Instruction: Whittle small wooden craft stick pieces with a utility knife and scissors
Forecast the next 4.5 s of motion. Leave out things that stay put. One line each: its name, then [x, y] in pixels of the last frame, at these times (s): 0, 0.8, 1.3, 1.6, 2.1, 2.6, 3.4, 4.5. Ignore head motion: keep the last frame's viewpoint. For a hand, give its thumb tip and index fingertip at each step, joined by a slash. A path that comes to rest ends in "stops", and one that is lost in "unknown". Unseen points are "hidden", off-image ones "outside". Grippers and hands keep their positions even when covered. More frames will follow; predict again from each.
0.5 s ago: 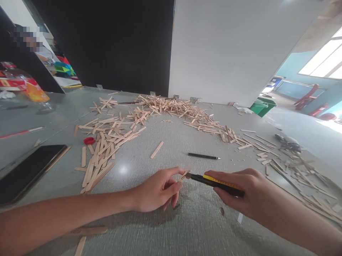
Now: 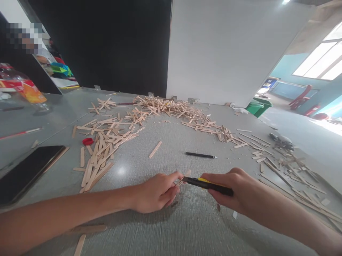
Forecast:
black and yellow utility knife: [208, 185] [207, 186] [204, 178] [203, 176] [199, 172] [196, 171] [203, 164] [206, 182]
small wooden craft stick piece: [185, 177] [182, 185] [185, 177] [183, 173] [179, 163] [176, 159] [175, 161] [184, 172]
left hand: [184, 191]/[185, 190] [186, 193]/[182, 193] [186, 188]/[184, 187] [185, 183]/[184, 183] [182, 173]/[180, 172] [180, 169]/[177, 168] [179, 164]/[176, 164] [185, 183]/[183, 188]
right hand: [211, 193]/[205, 196] [212, 193]/[200, 190] [208, 184]/[201, 189] [206, 182]/[194, 182] [199, 177]/[190, 177] [196, 174]/[191, 181] [201, 168]/[194, 167] [210, 186]/[201, 184]

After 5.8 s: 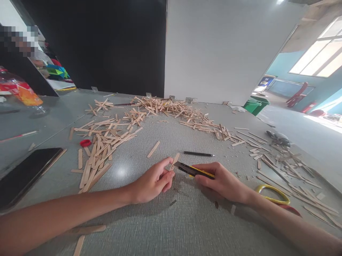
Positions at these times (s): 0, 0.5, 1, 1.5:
black and yellow utility knife: [194, 171] [193, 171] [192, 171] [198, 164]
left hand: [178, 172]/[178, 167] [177, 169]/[177, 158] [178, 165]/[181, 162] [178, 166]/[178, 164]
right hand: [194, 177]/[186, 176] [192, 176]/[183, 172] [192, 178]/[185, 167] [197, 171]/[190, 163]

